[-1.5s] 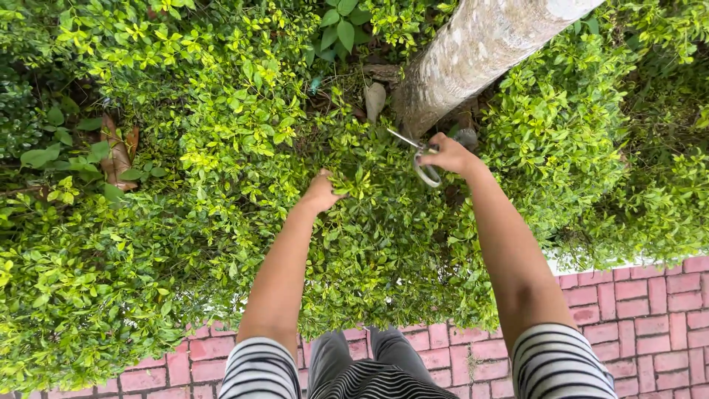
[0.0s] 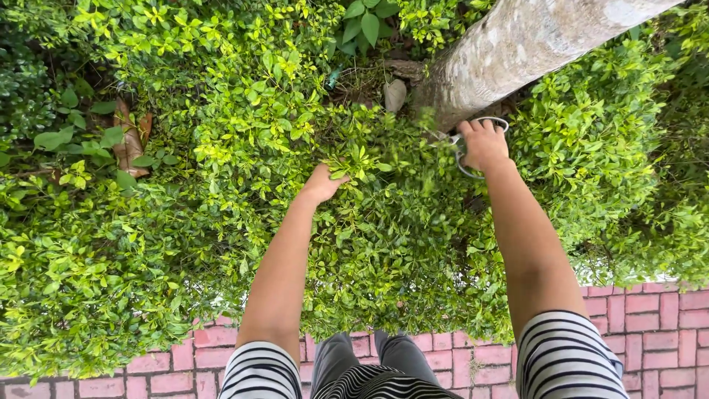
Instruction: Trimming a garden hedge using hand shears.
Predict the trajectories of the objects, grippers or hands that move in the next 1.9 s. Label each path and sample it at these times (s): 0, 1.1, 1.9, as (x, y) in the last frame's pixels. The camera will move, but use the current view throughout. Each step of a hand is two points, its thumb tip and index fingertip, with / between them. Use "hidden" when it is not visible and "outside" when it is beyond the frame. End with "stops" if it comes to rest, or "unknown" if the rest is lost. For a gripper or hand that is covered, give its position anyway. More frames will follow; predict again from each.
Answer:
grey-handled hand shears: (462, 143) (399, 194) (421, 165)
right hand: (467, 160)/(463, 130) (396, 195)/(416, 187) (423, 167)/(431, 158)

